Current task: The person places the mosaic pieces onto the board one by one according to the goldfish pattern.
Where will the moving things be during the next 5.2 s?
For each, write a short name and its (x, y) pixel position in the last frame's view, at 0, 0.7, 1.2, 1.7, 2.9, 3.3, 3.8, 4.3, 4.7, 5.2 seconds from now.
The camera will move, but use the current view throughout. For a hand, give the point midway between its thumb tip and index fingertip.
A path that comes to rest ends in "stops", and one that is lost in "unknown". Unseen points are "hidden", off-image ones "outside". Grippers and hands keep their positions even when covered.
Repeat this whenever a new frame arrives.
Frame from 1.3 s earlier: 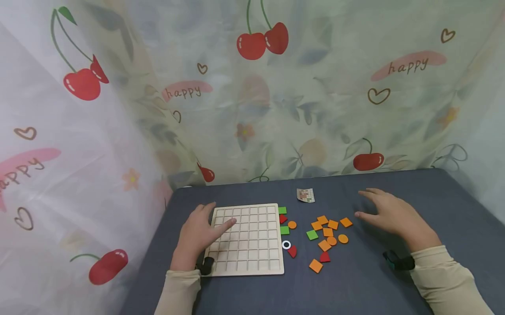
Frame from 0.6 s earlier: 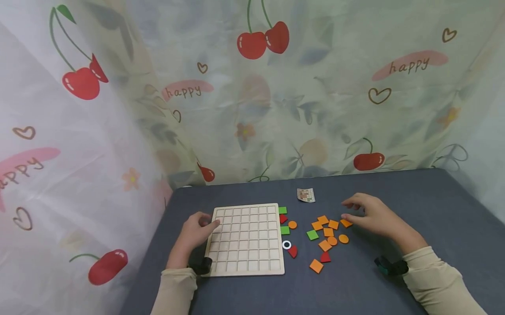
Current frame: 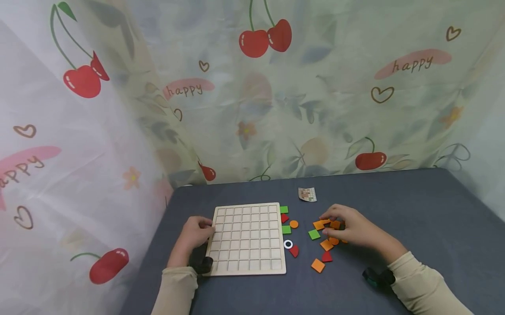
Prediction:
green square tile: (314, 234) (314, 234) (314, 234) (301, 225) (274, 223) stops
right hand: (319, 224) (311, 230) (307, 234) (295, 225) (270, 222) (270, 223) (275, 222) (282, 227) stops

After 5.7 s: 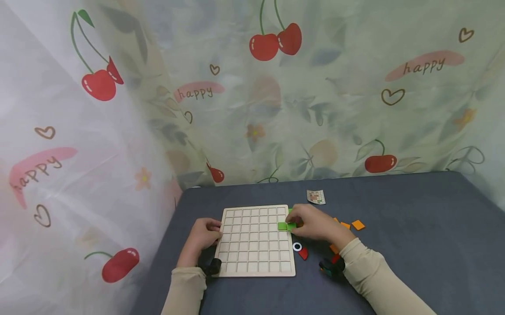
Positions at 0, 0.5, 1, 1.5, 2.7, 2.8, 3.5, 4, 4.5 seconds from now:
green square tile: (291, 227) (277, 225) (272, 227) stops
right hand: (287, 225) (273, 223) (269, 224) (269, 225) (290, 208) (291, 209) (292, 209) (290, 208) (279, 212)

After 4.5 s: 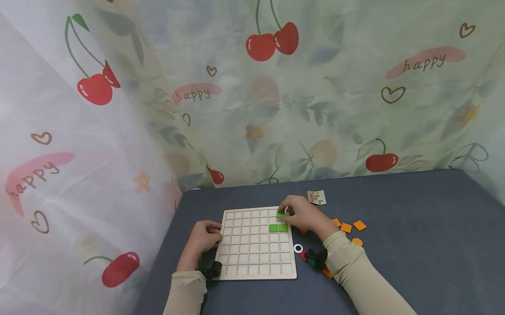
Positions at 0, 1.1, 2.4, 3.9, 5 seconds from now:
green square tile: (281, 214) (273, 220) stops
right hand: (279, 213) (272, 217) (289, 216) (317, 226) (322, 227)

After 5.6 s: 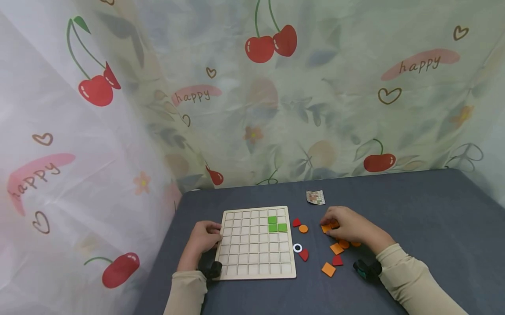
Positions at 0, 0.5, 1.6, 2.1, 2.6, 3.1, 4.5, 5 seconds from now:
orange square tile: (327, 228) (318, 225) (266, 234) (263, 236) stops
right hand: (319, 227) (312, 224) (262, 233) (260, 235) (261, 235) (269, 230) (326, 222) (323, 224)

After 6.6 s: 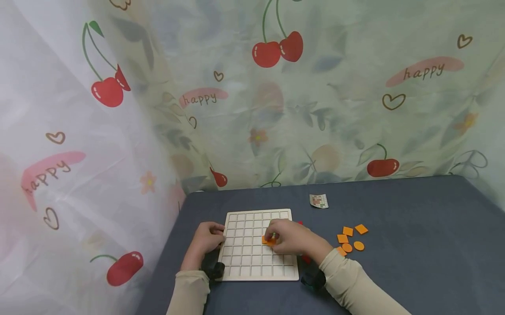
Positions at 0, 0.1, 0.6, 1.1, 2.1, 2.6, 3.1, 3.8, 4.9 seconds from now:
right hand: (270, 241) (268, 242) (265, 247) (265, 247) (264, 246) (271, 241) (305, 229) (343, 229) (342, 232)

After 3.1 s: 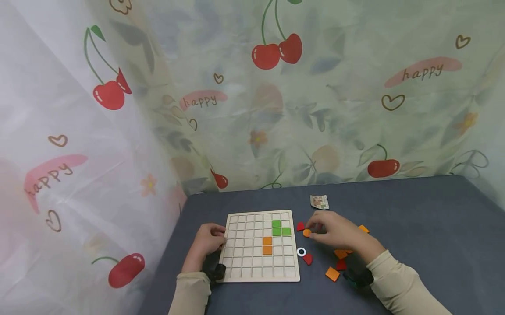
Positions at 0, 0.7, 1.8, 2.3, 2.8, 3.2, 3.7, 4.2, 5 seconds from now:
orange square tile: (349, 232) (349, 232) (349, 232) (340, 228) (306, 233) (280, 246) (266, 257) (267, 261) (268, 262)
right hand: (306, 230) (344, 230) (343, 232) (335, 228) (303, 232) (277, 244) (266, 254) (266, 258) (267, 260)

